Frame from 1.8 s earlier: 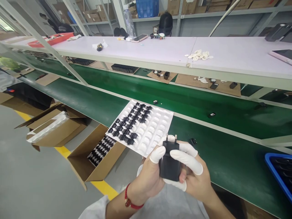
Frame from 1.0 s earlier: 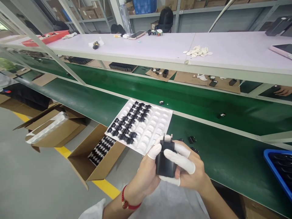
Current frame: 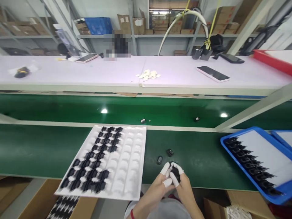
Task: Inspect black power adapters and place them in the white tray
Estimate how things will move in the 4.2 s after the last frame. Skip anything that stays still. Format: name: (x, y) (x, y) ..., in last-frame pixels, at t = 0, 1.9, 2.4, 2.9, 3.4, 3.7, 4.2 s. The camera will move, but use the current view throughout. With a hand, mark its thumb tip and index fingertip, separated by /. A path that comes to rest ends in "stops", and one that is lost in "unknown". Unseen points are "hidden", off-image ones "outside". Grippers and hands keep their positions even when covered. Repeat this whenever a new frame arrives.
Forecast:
black adapter body: hidden (127, 162) (99, 195) outside outside outside outside
black two-pin plug cap: hidden hidden hidden (113, 153) (90, 166) (31, 212) outside
left hand: (173, 178)/(174, 164) (129, 158)/(128, 159) unknown
right hand: (173, 171)/(172, 164) (164, 143)/(159, 141) unknown

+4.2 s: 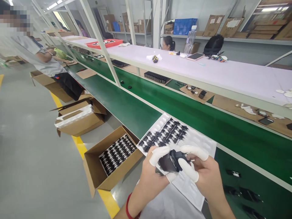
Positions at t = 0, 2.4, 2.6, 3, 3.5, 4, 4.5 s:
black adapter body: (167, 163) (189, 180) (196, 186) (220, 171) (217, 169) stops
black two-pin plug cap: (178, 160) (196, 175) (204, 187) hidden hidden hidden hidden
black two-pin plug cap: hidden hidden hidden hidden hidden (170, 155) (251, 201)
left hand: (174, 168)/(172, 151) (198, 168)/(197, 178) (205, 177)/(205, 184) (180, 158)/(178, 157) unknown
right hand: (178, 160)/(179, 152) (199, 179)/(194, 172) (208, 182)/(202, 183) (217, 168)/(219, 168) (177, 161)/(178, 158) (167, 151)/(167, 149) (260, 204)/(248, 193)

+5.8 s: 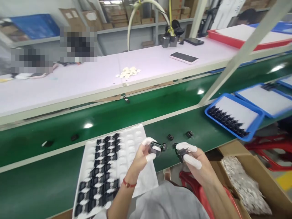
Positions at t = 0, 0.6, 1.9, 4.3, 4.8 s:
black adapter body: (156, 147) (119, 212) (109, 209) outside outside
black two-pin plug cap: (181, 153) (132, 198) (124, 197) outside hidden
left hand: (158, 154)/(154, 142) outside/(129, 192) (106, 205)/(112, 185) outside outside/(92, 202)
right hand: (180, 155)/(178, 150) (131, 196)/(126, 198) (116, 200)/(117, 198) outside unknown

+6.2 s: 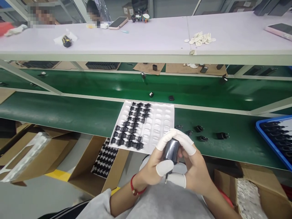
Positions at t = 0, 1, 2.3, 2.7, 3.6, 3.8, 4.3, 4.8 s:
black adapter body: (171, 152) (179, 144) (181, 151) (183, 152) (187, 155) (185, 155) (184, 157) (183, 157)
black two-pin plug cap: (167, 170) (190, 141) (194, 149) (195, 149) (215, 157) (223, 154) (216, 155) (217, 149)
left hand: (175, 163)/(177, 133) (196, 159)/(183, 125) (205, 177)/(179, 119) (208, 179)/(183, 120) (210, 186)/(185, 123) (209, 188)/(181, 121) (205, 197)/(196, 140) (203, 195)/(198, 141)
right hand: (163, 170)/(170, 135) (190, 145)/(185, 133) (196, 149)/(186, 142) (196, 147)/(187, 141) (219, 168)/(206, 143) (251, 162)/(213, 141) (239, 162)/(220, 149) (245, 143)/(212, 142)

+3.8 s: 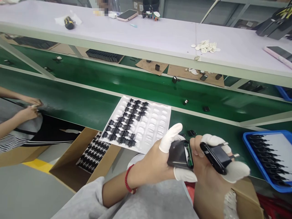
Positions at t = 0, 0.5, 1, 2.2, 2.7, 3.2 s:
black two-pin plug cap: (217, 157) (210, 157) (212, 151) (194, 162) (198, 162) (201, 162)
left hand: (200, 188)/(181, 121) (194, 197)/(192, 142) (193, 194)/(194, 143) (199, 193)/(196, 143) (174, 154)/(192, 130) (181, 156)/(195, 132)
right hand: (242, 166)/(209, 144) (231, 165)/(215, 152) (238, 149)/(208, 144) (188, 164)/(193, 149) (195, 162)/(198, 151) (199, 157)/(197, 149)

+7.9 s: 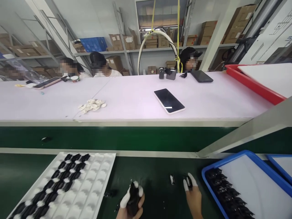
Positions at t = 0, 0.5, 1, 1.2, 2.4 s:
black adapter body: (133, 204) outside outside hidden hidden
black two-pin plug cap: (133, 189) outside outside hidden hidden
black adapter body: (189, 181) (177, 193) stops
left hand: (130, 190)/(136, 187) outside outside unknown
right hand: (187, 180)/(188, 176) (157, 196)/(162, 178) outside unknown

